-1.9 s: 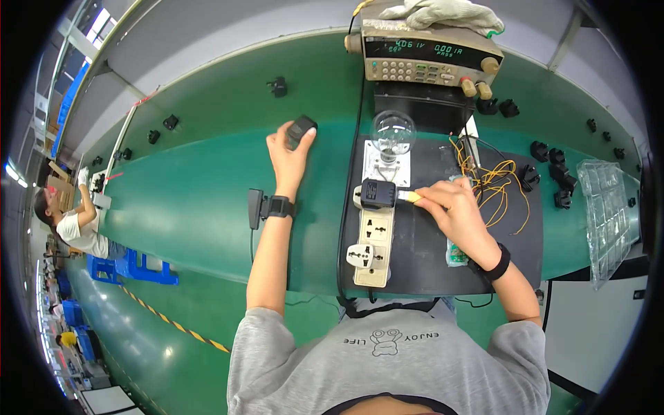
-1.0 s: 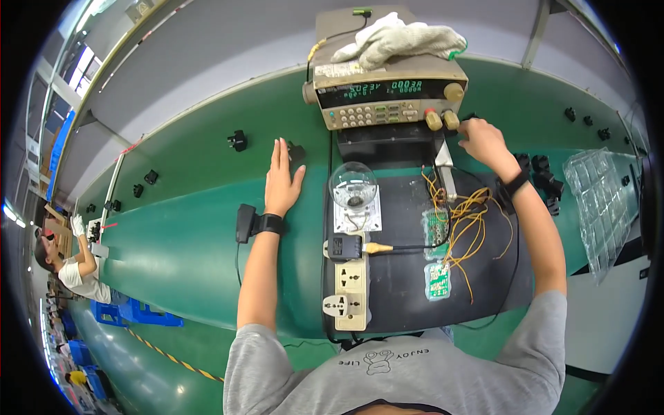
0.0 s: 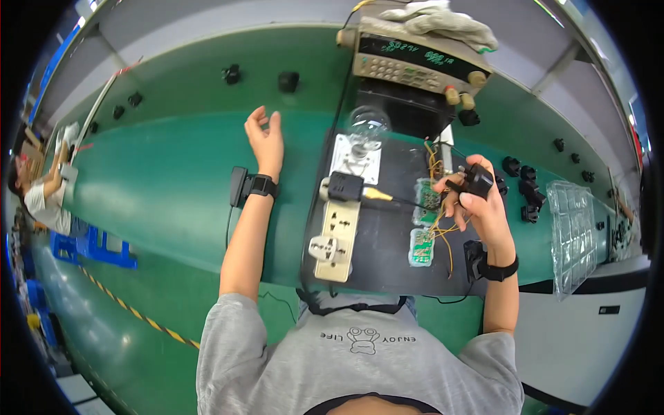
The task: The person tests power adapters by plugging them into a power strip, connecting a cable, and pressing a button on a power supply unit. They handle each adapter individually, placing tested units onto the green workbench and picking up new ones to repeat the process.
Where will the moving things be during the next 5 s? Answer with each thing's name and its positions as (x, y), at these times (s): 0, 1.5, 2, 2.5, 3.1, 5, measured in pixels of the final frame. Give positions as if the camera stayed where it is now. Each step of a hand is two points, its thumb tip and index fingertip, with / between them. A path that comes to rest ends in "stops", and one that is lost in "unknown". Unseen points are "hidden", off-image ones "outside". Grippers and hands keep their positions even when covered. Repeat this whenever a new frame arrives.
black power adapter: (345, 187) (338, 188) (290, 92) (239, 73) stops
black power adapter: (477, 182) (334, 251) stops
black power adapter: (469, 117) hidden hidden hidden hidden (357, 174)
test cable with yellow USB plug: (376, 194) (387, 209) (369, 258) stops
left hand: (276, 113)/(263, 108) (349, 209)/(353, 177) (299, 95)/(278, 80) (289, 105)/(254, 93) (283, 119)/(268, 110) (347, 168)/(353, 162)
right hand: (463, 195)/(464, 158) (396, 221)/(399, 208) (381, 266)/(378, 249) (373, 265)/(374, 248) (411, 231)/(420, 202) (352, 206)/(369, 145)

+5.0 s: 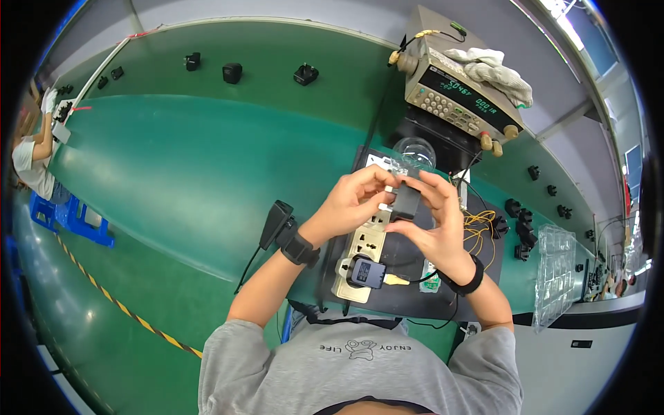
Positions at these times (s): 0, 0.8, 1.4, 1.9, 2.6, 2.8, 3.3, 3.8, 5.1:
black power adapter: (367, 272) (367, 272) (364, 270) (317, 124) (314, 68) stops
black power adapter: (406, 200) (381, 212) (387, 209) stops
black power adapter: (499, 226) (499, 226) (499, 226) (499, 226) (499, 226) (499, 226) (499, 226) (499, 226) (379, 272)
test cable with yellow USB plug: (394, 279) (394, 279) (419, 248) (409, 223) (409, 219) (407, 221) (408, 220) (414, 221) (414, 221)
left hand: (390, 191)/(395, 186) (370, 162)/(368, 162) (359, 289)/(368, 255) (315, 134)/(299, 110) (297, 111)/(290, 104) (301, 111)/(296, 107) (303, 111)/(300, 109) (297, 110)/(294, 109) (301, 113)/(301, 110)
right hand: (389, 229)/(419, 175) (377, 232)/(379, 194) (426, 256)/(426, 248) (413, 232)/(414, 222) (410, 231)/(411, 220) (412, 232)/(412, 222) (415, 232)/(415, 220) (434, 221)/(440, 203) (379, 294)/(385, 248)

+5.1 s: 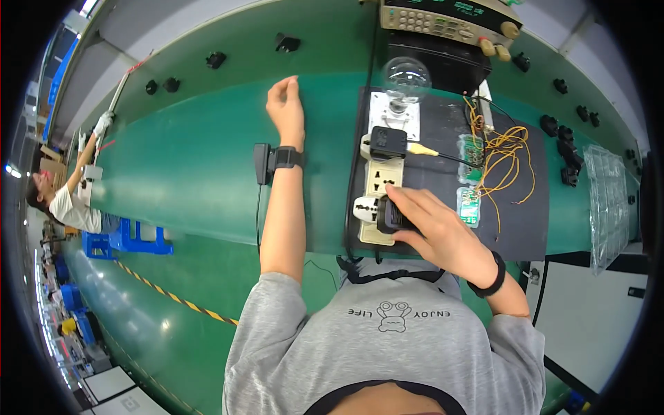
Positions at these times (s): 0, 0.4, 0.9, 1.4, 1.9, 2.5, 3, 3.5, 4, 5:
black power adapter: (394, 214) (382, 215) (378, 207) (405, 201) (373, 212) stops
black power adapter: hidden hidden hidden hidden hidden (504, 46) (484, 62) (538, 115) (532, 113) (532, 113)
black power adapter: (560, 86) (560, 86) (560, 86) (560, 86) (560, 86) (560, 86) (560, 86) (560, 86) (533, 65) hidden
black power adapter: (594, 119) (594, 119) (594, 119) (594, 119) (594, 119) (594, 119) (594, 119) (594, 119) (594, 119) (558, 103)
left hand: (292, 80)/(293, 77) (296, 80)/(298, 78) (296, 81)/(296, 78) (305, 77)/(303, 76) (302, 77)/(302, 77) (291, 89)/(290, 90) (277, 99)/(277, 103) (281, 96)/(281, 99) (288, 98)/(288, 102) (292, 102)/(292, 104)
right hand: (401, 240)/(393, 186) (391, 235)/(384, 189) (384, 232)/(382, 183) (401, 228)/(405, 182) (392, 234)/(374, 188) (499, 63)/(502, 37) (479, 74)/(469, 58) (533, 118)/(521, 97) (506, 71)/(513, 64) (560, 106)/(558, 92)

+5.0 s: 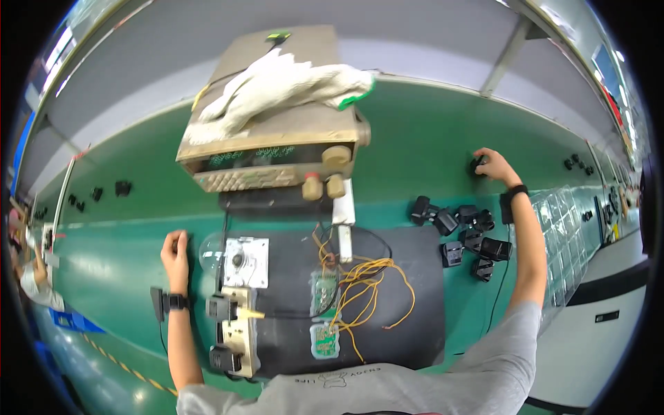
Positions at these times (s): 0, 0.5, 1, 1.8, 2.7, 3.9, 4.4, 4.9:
black power adapter: (221, 308) (221, 308) (221, 308) (221, 308) (227, 301) stops
black power adapter: (479, 165) (444, 301) (365, 340) (291, 329) stops
left hand: (184, 232)/(186, 232) (192, 222)/(194, 222) (199, 226)/(203, 226) (193, 231)/(200, 228) (249, 318)/(250, 286) stops
right hand: (482, 169)/(481, 151) (452, 304)/(463, 273) (370, 347)/(399, 319) (279, 337)/(273, 323) unknown

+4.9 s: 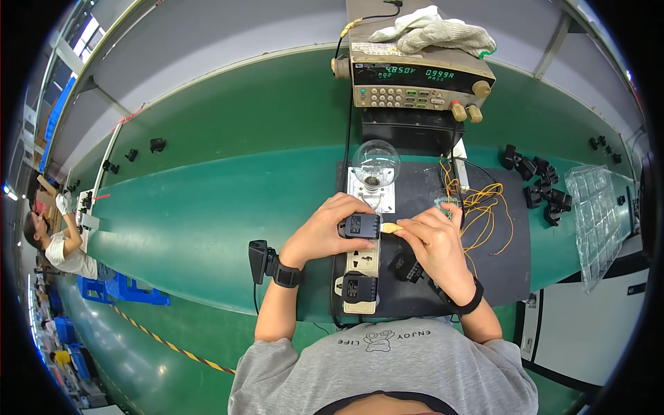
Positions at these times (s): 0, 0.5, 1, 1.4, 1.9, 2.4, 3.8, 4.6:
black power adapter: (362, 226) (360, 228) (295, 177) (292, 174) (283, 161) (209, 155) stops
black power adapter: (359, 288) (359, 288) (359, 288) (359, 288) (359, 288) (359, 288) (364, 285) (280, 161)
black power adapter: (407, 267) (407, 267) (407, 267) (407, 267) (404, 266) (430, 218) (366, 228) (366, 228)
test cable with yellow USB plug: (390, 228) (401, 231) (392, 289) (389, 290) (393, 288) (393, 288) (389, 289) (393, 226)
left hand: (369, 248)/(373, 214) (367, 246)/(370, 213) (305, 169)/(292, 153) (300, 163)/(291, 158) (293, 152)/(271, 145) (281, 144)/(259, 139) (365, 300)/(362, 261) (293, 171)/(276, 158)
right hand: (402, 232)/(404, 224) (410, 244)/(412, 232) (403, 295)/(401, 281) (396, 297)/(396, 283) (407, 283)/(414, 251) (427, 231)/(421, 201) (406, 290)/(403, 272) (400, 233)/(399, 220)

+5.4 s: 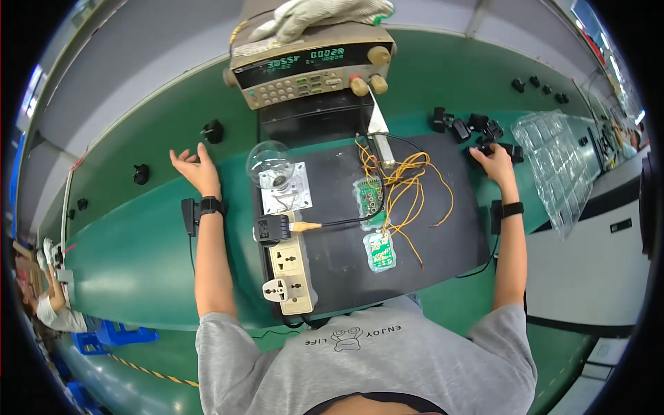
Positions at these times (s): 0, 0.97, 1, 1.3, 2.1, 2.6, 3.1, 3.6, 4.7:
black power adapter: (273, 228) (273, 228) (273, 228) (273, 228) (277, 228) (290, 221) (289, 220) (290, 222) (284, 217)
black power adapter: (480, 154) (442, 205) (435, 212) (322, 276) (297, 284) stops
test cable with yellow USB plug: (303, 226) (303, 226) (303, 226) (303, 226) (303, 226) (316, 218) (307, 218) (311, 220) (334, 266)
left hand: (201, 145)/(173, 149) (254, 260)/(267, 230) (256, 257)/(268, 228) (248, 257)/(255, 225) (285, 214)/(279, 193) (311, 238)/(297, 203) (310, 237)/(297, 206) (308, 238)/(296, 206) (302, 232)/(291, 200)
right hand: (474, 151)/(488, 147) (456, 202)/(434, 178) (447, 213)/(427, 184) (341, 294)/(327, 249) (323, 238)/(317, 211) (332, 222)/(328, 208) (323, 223)/(319, 211) (323, 225)/(320, 215) (354, 266)/(348, 252)

